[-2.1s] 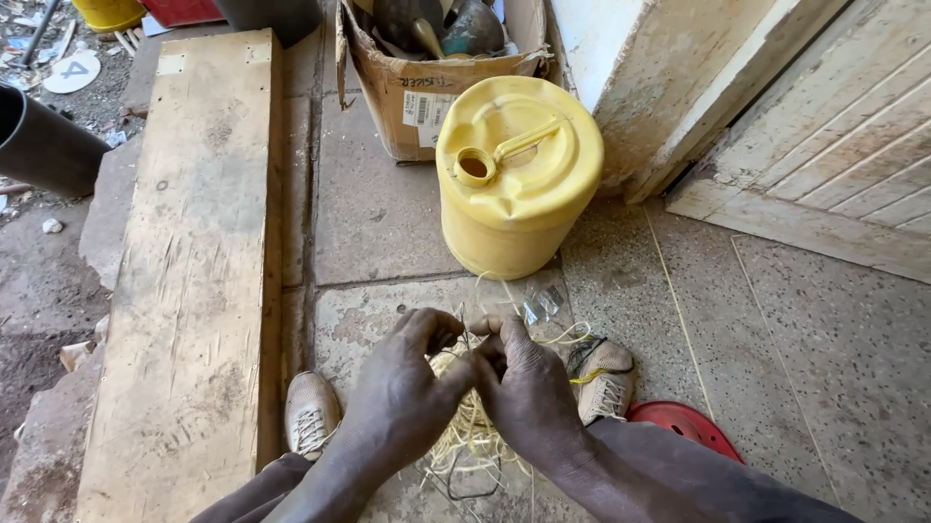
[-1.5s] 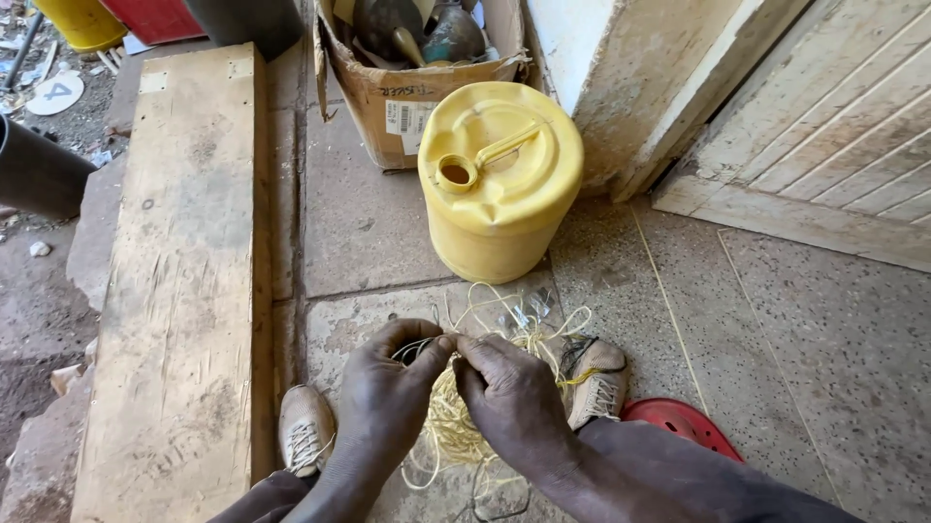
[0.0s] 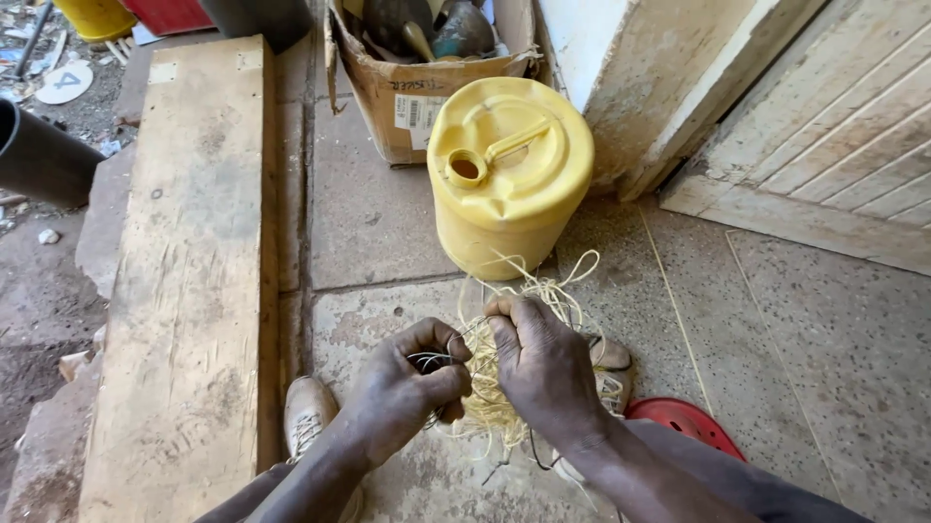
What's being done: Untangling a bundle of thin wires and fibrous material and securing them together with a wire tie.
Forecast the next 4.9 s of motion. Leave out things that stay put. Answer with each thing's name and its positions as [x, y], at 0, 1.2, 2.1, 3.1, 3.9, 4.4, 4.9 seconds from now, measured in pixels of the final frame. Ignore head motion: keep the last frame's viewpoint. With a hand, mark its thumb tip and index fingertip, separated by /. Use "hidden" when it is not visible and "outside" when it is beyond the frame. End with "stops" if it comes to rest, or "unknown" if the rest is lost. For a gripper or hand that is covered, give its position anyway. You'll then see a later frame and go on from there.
tangled bundle of pale yellow twine: [489, 381] [465, 403] [448, 345] [462, 401] [458, 375] [459, 398] [476, 379]
looped thin grey wire: [431, 363] [437, 335] [423, 313] [430, 321] [405, 311] [456, 313] [522, 287]
left hand: [468, 385]/[464, 364] [434, 356]/[432, 316] [417, 321]/[405, 319] [426, 326]/[402, 267] [389, 307]/[392, 308] [419, 317]/[440, 317] [463, 361]/[434, 348]
right hand: [497, 324]/[493, 309] [473, 361]/[480, 337] [478, 351]/[475, 337] [467, 344]/[465, 331] [485, 346]/[491, 346] [495, 353]/[478, 290] [540, 281]/[521, 296]

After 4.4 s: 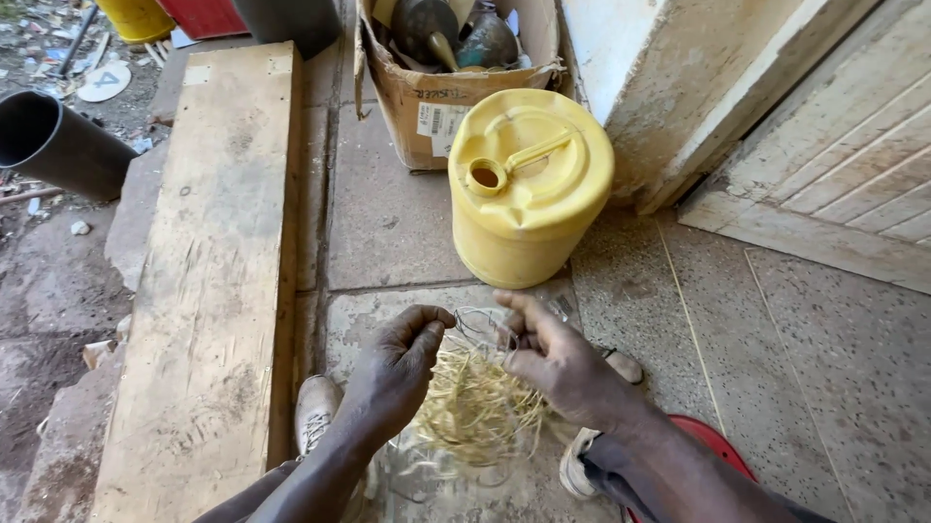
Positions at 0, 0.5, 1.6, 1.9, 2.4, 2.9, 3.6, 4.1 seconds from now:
tangled bundle of pale yellow twine: [473, 407] [489, 389] [491, 422] [508, 448] [499, 435] [493, 411] [510, 429] [521, 418]
looped thin grey wire: [473, 323] [539, 300] [491, 349] [463, 351] [469, 344] [460, 326] [489, 339] [484, 332]
left hand: [437, 325]/[457, 325] [478, 370]/[448, 357] [482, 345]/[469, 356] [463, 316]/[463, 360] [442, 321]/[471, 346] [454, 330]/[458, 318] [465, 350]/[487, 346] [415, 323]/[430, 325]
right hand: [510, 364]/[495, 301] [557, 295]/[537, 309] [508, 337]/[497, 324] [512, 328]/[490, 335] [513, 330]/[489, 335] [516, 342]/[508, 326] [536, 320]/[529, 312] [552, 321]/[530, 302]

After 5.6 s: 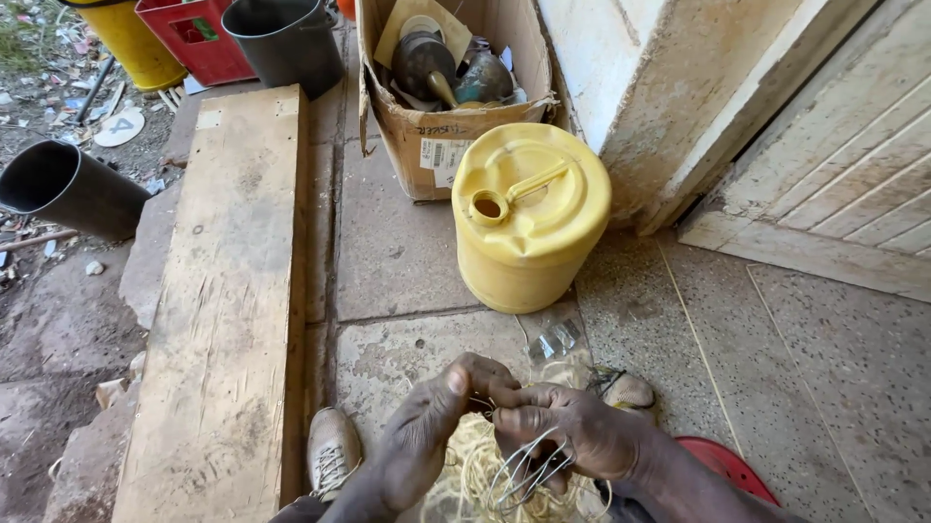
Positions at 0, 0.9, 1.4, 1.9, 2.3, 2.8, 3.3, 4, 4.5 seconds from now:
tangled bundle of pale yellow twine: [495, 477] [550, 416] [614, 392] [568, 353] [527, 386] [543, 363] [557, 379] [534, 445] [515, 433]
looped thin grey wire: [524, 465] [450, 418] [487, 413] [492, 390] [455, 350] [486, 373] [485, 403] [487, 431] [456, 384]
left hand: [460, 371]/[513, 417] [371, 322]/[406, 376] [442, 418]/[437, 420] [477, 383]/[475, 402] [427, 345]/[435, 357] [472, 364]/[467, 380] [495, 382]/[500, 376] [488, 377]/[515, 389] [483, 407]/[476, 385]
right hand: [508, 421]/[495, 435] [496, 481]/[469, 488] [535, 436]/[525, 445] [524, 383]/[518, 378] [508, 399]/[526, 428] [519, 380]/[501, 376] [483, 432]/[496, 443] [502, 406]/[511, 398] [509, 401]/[499, 368]

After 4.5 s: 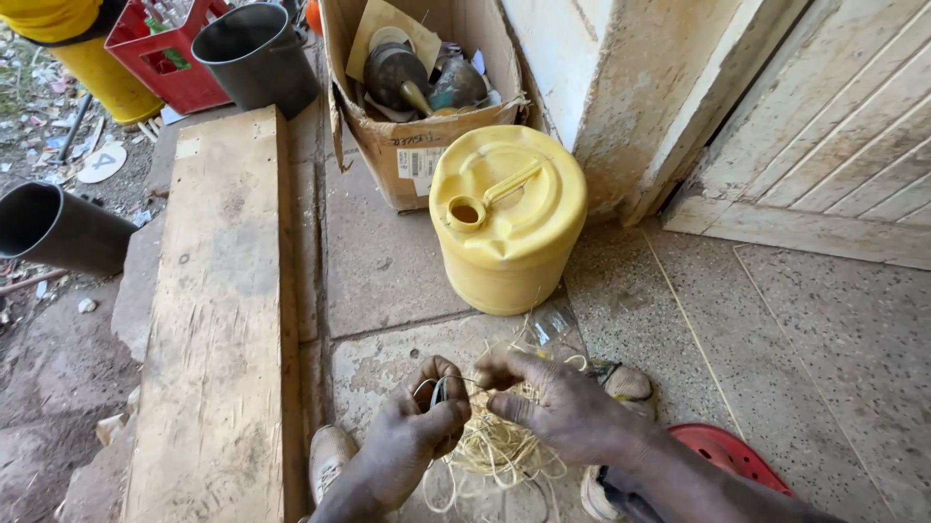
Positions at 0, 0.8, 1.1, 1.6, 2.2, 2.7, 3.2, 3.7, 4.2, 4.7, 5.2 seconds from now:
tangled bundle of pale yellow twine: [502, 436] [469, 472] [430, 477] [447, 445] [489, 451] [461, 460] [500, 424] [463, 480] [465, 488] [477, 448] [498, 480]
looped thin grey wire: [439, 392] [410, 399] [373, 411] [362, 378] [377, 378] [371, 374] [403, 367] [408, 381] [482, 388] [550, 308] [574, 294]
left hand: [468, 412]/[459, 392] [385, 335]/[409, 341] [284, 323]/[328, 375] [303, 318]/[349, 347] [331, 310]/[361, 350] [309, 308]/[353, 344] [393, 328]/[411, 299] [364, 311]/[400, 349] [450, 329]/[502, 307] [499, 394]/[518, 363] [520, 408]/[525, 412]
right hand: [492, 405]/[482, 372] [509, 485]/[476, 405] [529, 468]/[496, 457] [487, 433]/[467, 415] [497, 403]/[494, 398] [504, 401]/[488, 392] [520, 392]/[512, 381] [480, 451]/[495, 459] [464, 419]/[468, 408] [555, 330]/[516, 326] [598, 277]/[550, 303]

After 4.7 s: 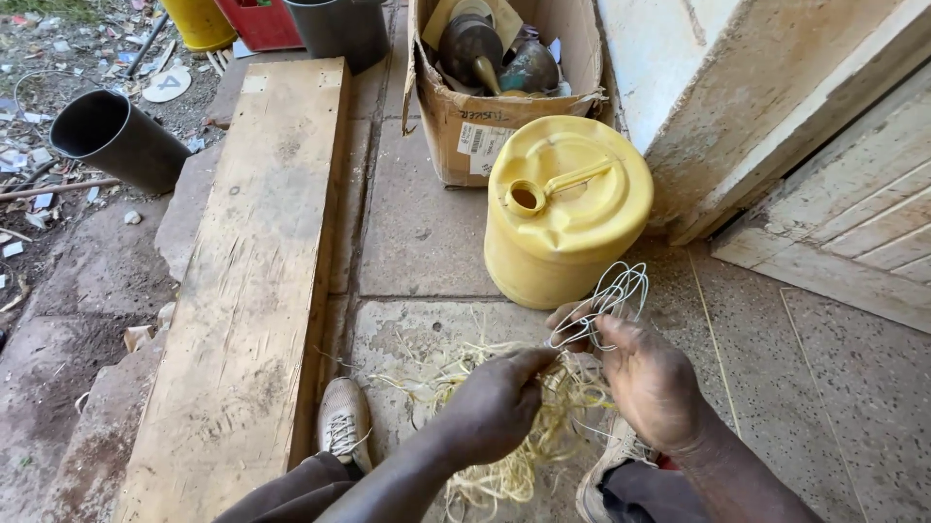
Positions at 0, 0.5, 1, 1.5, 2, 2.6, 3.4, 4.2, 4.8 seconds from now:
tangled bundle of pale yellow twine: [502, 429] [520, 464] [519, 476] [511, 470] [525, 422] [521, 422] [506, 450] [495, 442] [489, 323]
looped thin grey wire: [608, 305] [636, 296] [639, 296] [628, 307] [674, 293] [650, 301] [640, 303] [537, 380] [543, 371]
left hand: [535, 380]/[555, 354] [553, 398]/[557, 403] [556, 393]/[564, 364] [549, 398]/[559, 396] [542, 378]/[538, 384] [548, 376]/[543, 375] [543, 352]/[546, 369] [513, 330]/[522, 324] [534, 354]/[551, 350]
right hand: [610, 327]/[568, 316] [668, 283]/[606, 300] [660, 280]/[609, 297] [631, 303]/[587, 329] [678, 283]/[635, 297] [651, 299]/[607, 315] [648, 304]/[600, 325] [533, 402]/[532, 417] [524, 374]/[521, 363]

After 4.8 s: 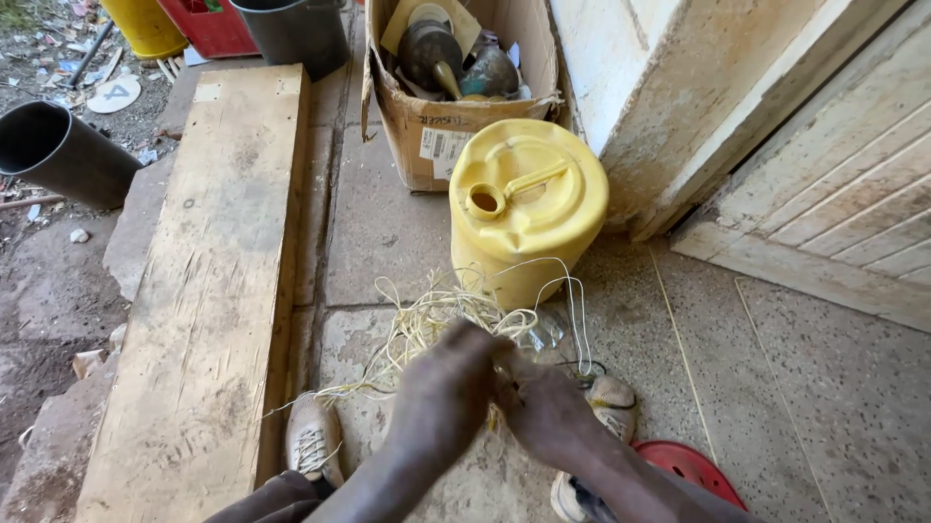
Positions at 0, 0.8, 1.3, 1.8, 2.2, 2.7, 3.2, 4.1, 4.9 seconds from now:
tangled bundle of pale yellow twine: [451, 327] [509, 331] [459, 393] [443, 377] [483, 435] [474, 456] [475, 485] [472, 445] [555, 398]
looped thin grey wire: [509, 370] [505, 357] [352, 288] [332, 273] [417, 310] [475, 366] [494, 399] [412, 351] [458, 374]
left hand: [495, 355]/[512, 350] [522, 375]/[468, 321] [327, 270]/[366, 270] [312, 257]/[340, 272] [406, 286]/[442, 286] [493, 409]/[502, 376] [504, 443]/[493, 458] [422, 334]/[441, 339] [479, 396]/[460, 425]
right hand: [490, 374]/[489, 364] [465, 384]/[460, 359] [494, 418]/[478, 351] [517, 352]/[526, 394] [525, 324]/[515, 309] [466, 384]/[460, 359] [467, 424]/[474, 407] [474, 406]/[490, 432] [500, 397]/[489, 392]

